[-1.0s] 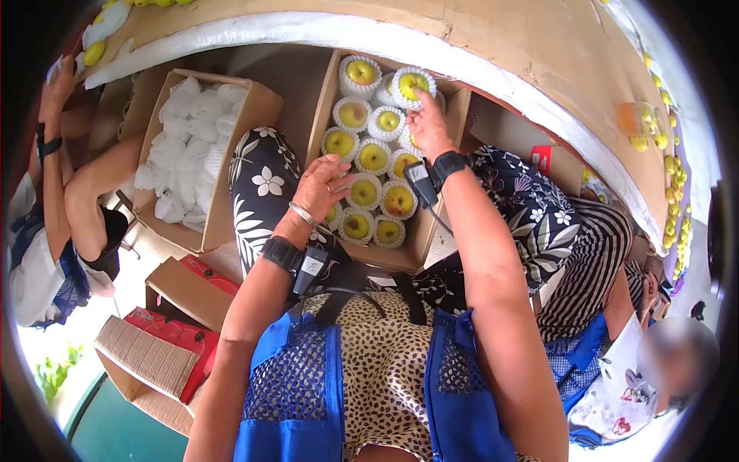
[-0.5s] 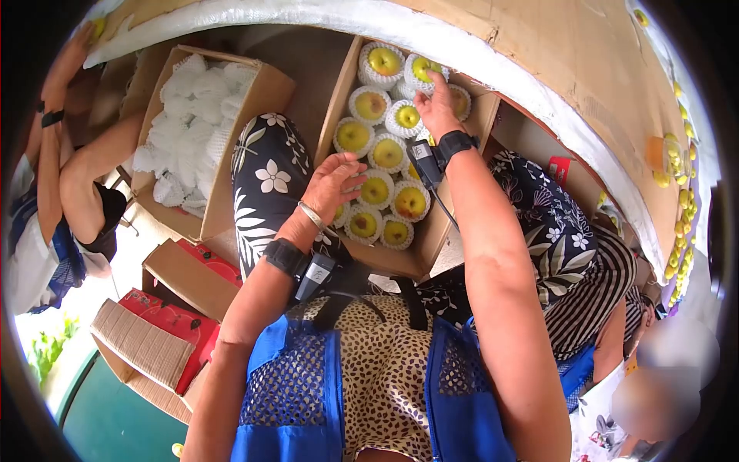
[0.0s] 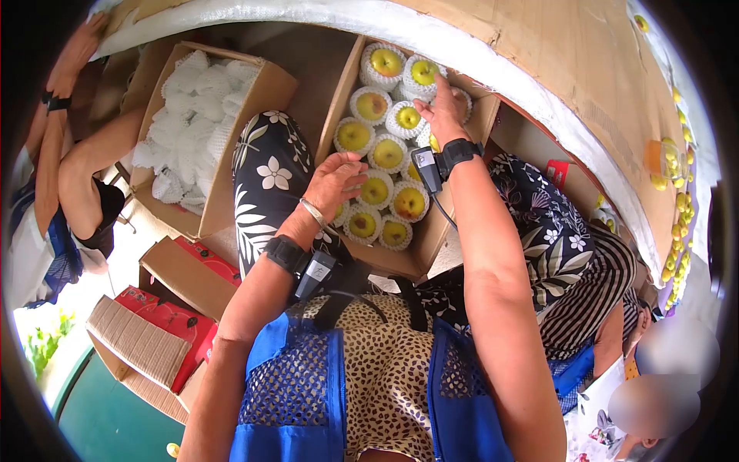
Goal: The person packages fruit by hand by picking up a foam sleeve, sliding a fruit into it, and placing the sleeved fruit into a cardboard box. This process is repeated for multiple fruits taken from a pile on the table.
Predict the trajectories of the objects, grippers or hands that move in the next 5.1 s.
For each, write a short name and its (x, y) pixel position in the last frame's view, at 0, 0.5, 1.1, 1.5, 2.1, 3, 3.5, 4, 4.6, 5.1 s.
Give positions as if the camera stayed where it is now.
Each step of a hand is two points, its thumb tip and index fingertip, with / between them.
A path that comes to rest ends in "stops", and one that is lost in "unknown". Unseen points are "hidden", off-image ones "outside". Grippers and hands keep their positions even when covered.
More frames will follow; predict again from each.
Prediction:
white foam net sleeve: hidden hidden hidden hidden hidden (153, 183) (211, 164) (351, 217) (366, 211) (357, 188)
left hand: (355, 163)/(360, 159) (353, 161)/(355, 157) (281, 150)/(287, 141) (201, 197)/(195, 187) (216, 173)/(209, 155) (137, 190)/(143, 187) (188, 151)/(188, 148) (348, 191)/(341, 182) (339, 180)/(341, 175) (353, 180)/(357, 174)
right hand: (436, 76)/(442, 87) (369, 192)/(365, 197) (398, 193)/(395, 192) (407, 183)/(407, 180) (400, 193)/(400, 189) (397, 192)/(395, 188) (389, 186)/(385, 179) (379, 192)/(367, 190) (378, 203)/(371, 188) (362, 211)/(371, 198)

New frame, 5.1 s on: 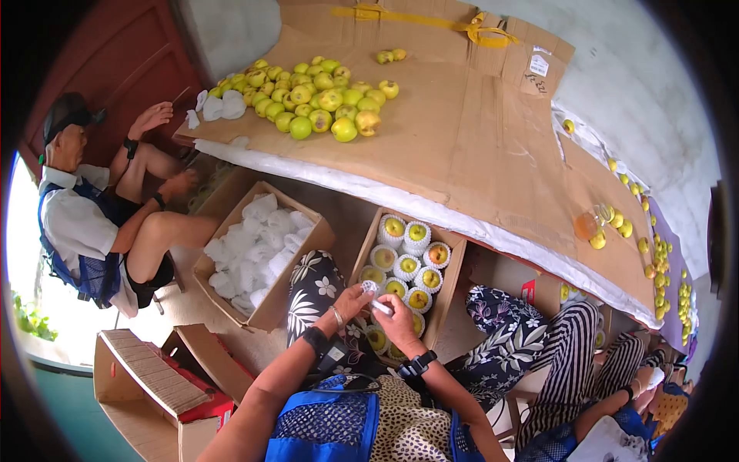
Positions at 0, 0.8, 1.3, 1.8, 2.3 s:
white foam net sleeve: (375, 297) (389, 296) (391, 302) (379, 303) (385, 292)
left hand: (373, 292)/(375, 292) (376, 296)/(365, 278) (377, 308)/(380, 287) (368, 300)/(371, 288) (368, 296)/(367, 281)
right hand: (378, 309)/(383, 301) (403, 292)/(407, 289) (408, 293)/(410, 290) (386, 305)/(383, 301) (405, 298)/(408, 294)

